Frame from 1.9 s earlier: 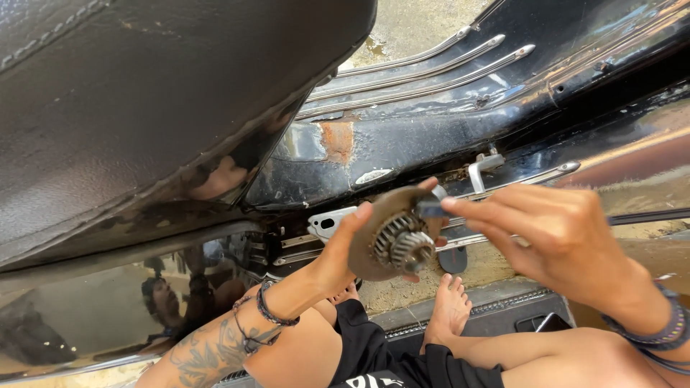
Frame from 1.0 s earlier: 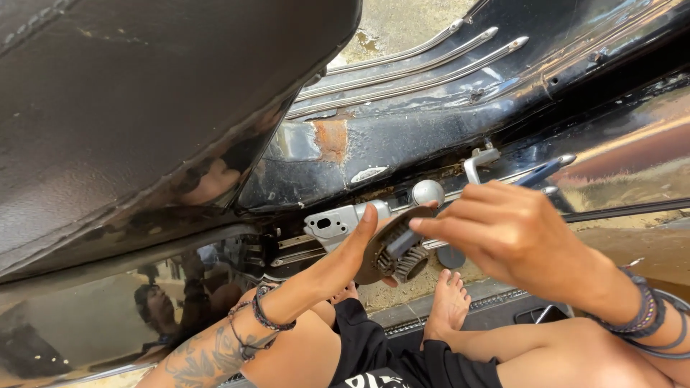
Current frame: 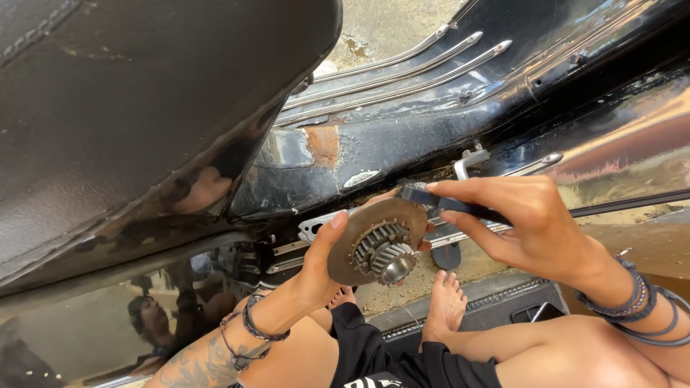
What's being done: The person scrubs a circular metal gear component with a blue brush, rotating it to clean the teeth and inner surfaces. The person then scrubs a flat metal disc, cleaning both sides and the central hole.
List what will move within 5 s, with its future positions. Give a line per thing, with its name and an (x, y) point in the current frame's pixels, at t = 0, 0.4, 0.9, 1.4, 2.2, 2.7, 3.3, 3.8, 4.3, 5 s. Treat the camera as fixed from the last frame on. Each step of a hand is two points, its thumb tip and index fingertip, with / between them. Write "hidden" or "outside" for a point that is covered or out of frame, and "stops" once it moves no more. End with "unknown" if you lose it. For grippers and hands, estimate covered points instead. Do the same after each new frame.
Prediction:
metal disc with gear: (378, 244) (374, 236) (376, 240) (377, 240) (377, 242) (377, 242) (379, 248) (379, 256) (376, 261) (376, 254)
blue brush: (485, 213) (481, 217) (460, 218) (464, 214) (461, 212) (466, 202) (459, 192) (456, 192) (431, 211) (434, 206)
left hand: (348, 212)/(412, 206) (344, 209)/(408, 200) (351, 215)/(401, 206) (350, 215)/(410, 204) (355, 212)/(409, 206) (361, 214)/(412, 212) (373, 213)/(414, 219) (383, 223)/(419, 202) (389, 226)/(422, 212) (384, 216)/(420, 213)
right hand: (445, 217)/(435, 189) (449, 217)/(439, 201) (423, 236)/(414, 226) (428, 227)/(414, 215) (424, 228)/(412, 215) (423, 225)/(414, 221) (419, 222)/(404, 228) (421, 221)/(397, 238) (406, 242)/(390, 264) (406, 244)/(392, 260)

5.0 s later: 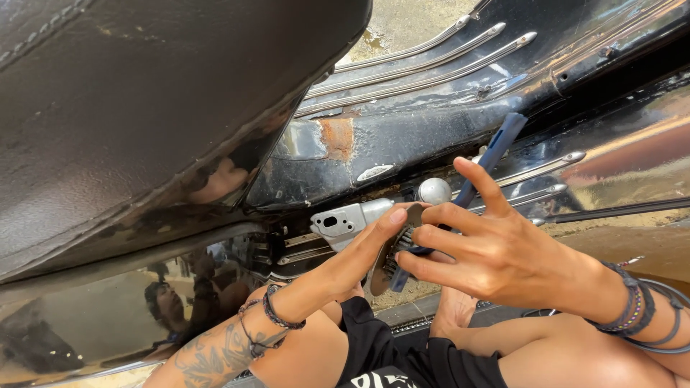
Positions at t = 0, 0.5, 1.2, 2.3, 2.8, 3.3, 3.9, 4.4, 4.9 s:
metal disc with gear: (395, 250) (368, 213) (372, 216) (376, 205) (372, 201) (376, 219) (376, 215) (372, 208) (382, 214)
blue brush: (458, 203) (462, 256) (455, 247) (451, 240) (456, 220) (474, 223) (476, 224) (447, 242) (477, 209)
left hand: (405, 212)/(440, 210) (327, 174)/(387, 177) (331, 177)/(385, 181) (347, 180)/(369, 162) (345, 180)/(358, 153) (341, 175)/(398, 178) (335, 172)/(402, 163) (332, 186)/(394, 157) (342, 189)/(411, 168)
right hand: (427, 241)/(412, 257) (420, 260)/(407, 240) (416, 241)/(407, 225) (416, 235)/(410, 214) (429, 212)/(427, 194) (428, 236)/(422, 225) (438, 237)/(427, 227) (428, 223)/(429, 208) (457, 203)/(440, 196)

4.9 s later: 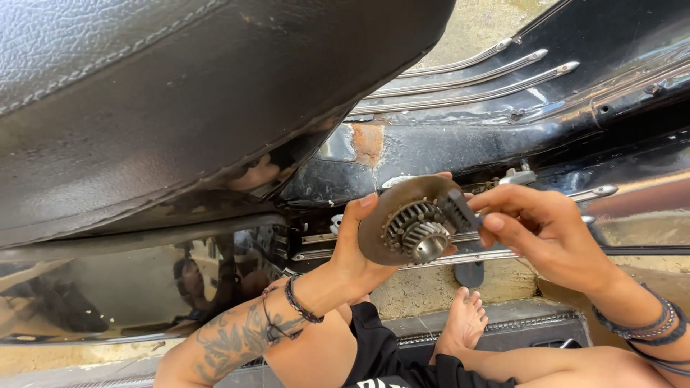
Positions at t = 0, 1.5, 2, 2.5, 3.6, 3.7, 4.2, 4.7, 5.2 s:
metal disc with gear: (413, 222) (423, 240) (423, 241) (424, 242) (409, 228) (409, 229) (403, 221) (405, 226) (412, 228)
blue brush: (507, 228) (517, 230) (517, 227) (514, 233) (513, 218) (512, 225) (503, 228) (502, 244) (535, 204)
left hand: (378, 192)/(445, 180) (411, 214)/(461, 202) (415, 214)/(460, 207) (418, 213)/(460, 209) (375, 182)/(435, 186) (373, 183)/(435, 186) (367, 185)/(419, 190) (372, 185)/(424, 189) (386, 183)/(435, 188)
right hand: (488, 220)/(469, 212) (480, 236)/(470, 224) (477, 235)/(469, 222) (475, 249)/(466, 238) (478, 241)/(461, 235) (478, 251)/(458, 244) (459, 242)/(453, 229) (455, 262)/(452, 248) (480, 230)/(483, 222)

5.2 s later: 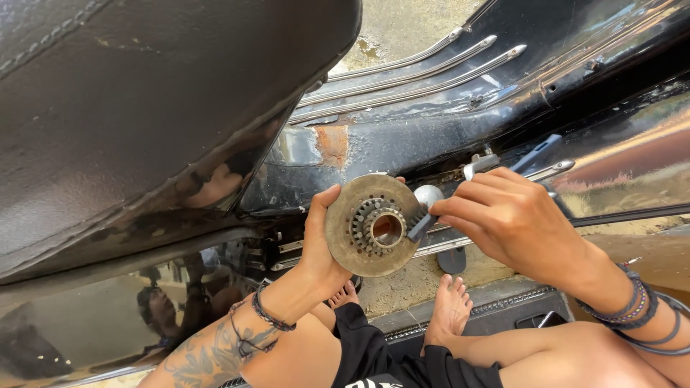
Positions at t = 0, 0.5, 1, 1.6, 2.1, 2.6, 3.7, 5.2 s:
metal disc with gear: (374, 225) (387, 228) (391, 198) (401, 215) (388, 235) (382, 256) (382, 246) (353, 217)
blue brush: (485, 188) (470, 198) (483, 170) (464, 181) (451, 185) (429, 210) (452, 163) (488, 215)
left hand: (342, 184)/(393, 183) (350, 182)/(394, 193) (339, 159)/(382, 171) (370, 165)/(412, 179) (362, 175)/(421, 191) (375, 199)/(423, 228) (365, 197)/(419, 213) (315, 189)/(367, 168)
right hand: (439, 219)/(441, 210) (438, 199)/(433, 187) (457, 175)/(448, 148) (452, 190)/(429, 171) (440, 189)/(414, 183) (406, 234)/(379, 236) (407, 203)/(391, 206) (450, 217)/(429, 217)

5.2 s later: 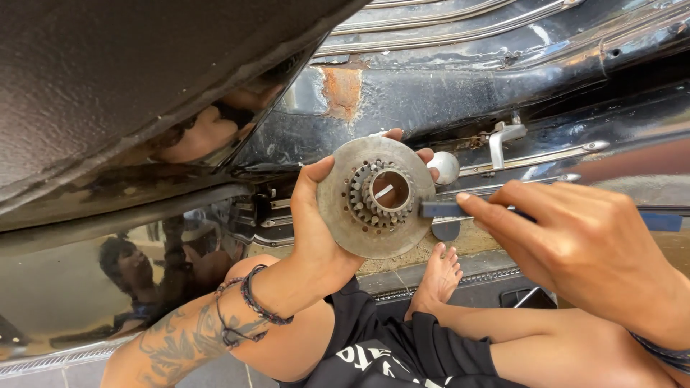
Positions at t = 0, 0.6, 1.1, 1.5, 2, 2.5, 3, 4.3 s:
metal disc with gear: (377, 196) (375, 200) (377, 201) (376, 202) (379, 201) (398, 223) (395, 228) (381, 206)
blue brush: (544, 216) (468, 236) (472, 243) (475, 255) (516, 210) (473, 196) (474, 179) (465, 219)
left hand: (335, 158)/(401, 136) (344, 161)/(397, 148) (348, 162)/(402, 149) (349, 164)/(400, 152) (346, 159)/(402, 150) (390, 169)/(437, 190) (389, 164)/(438, 204) (377, 160)/(410, 160)
right hand: (494, 209)/(468, 207) (432, 242)/(408, 237) (434, 248)/(414, 237) (457, 250)/(404, 250) (487, 209)/(460, 175) (444, 200)/(434, 190) (439, 199)/(431, 188) (395, 237)/(405, 183)

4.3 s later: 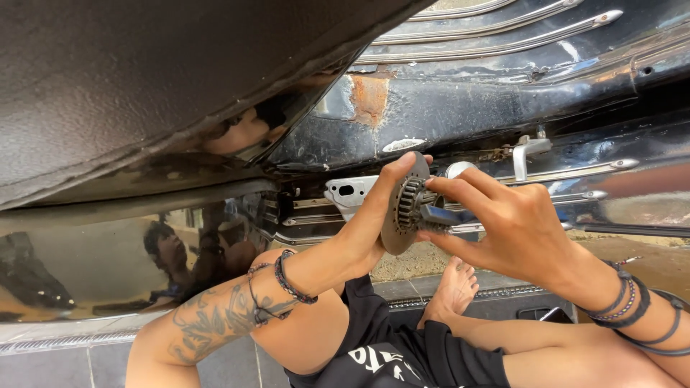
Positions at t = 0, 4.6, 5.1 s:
blue brush: (491, 221) (542, 275) (562, 256)
right hand: (419, 235)/(432, 183) (495, 299)/(506, 273) (507, 269)/(511, 250)

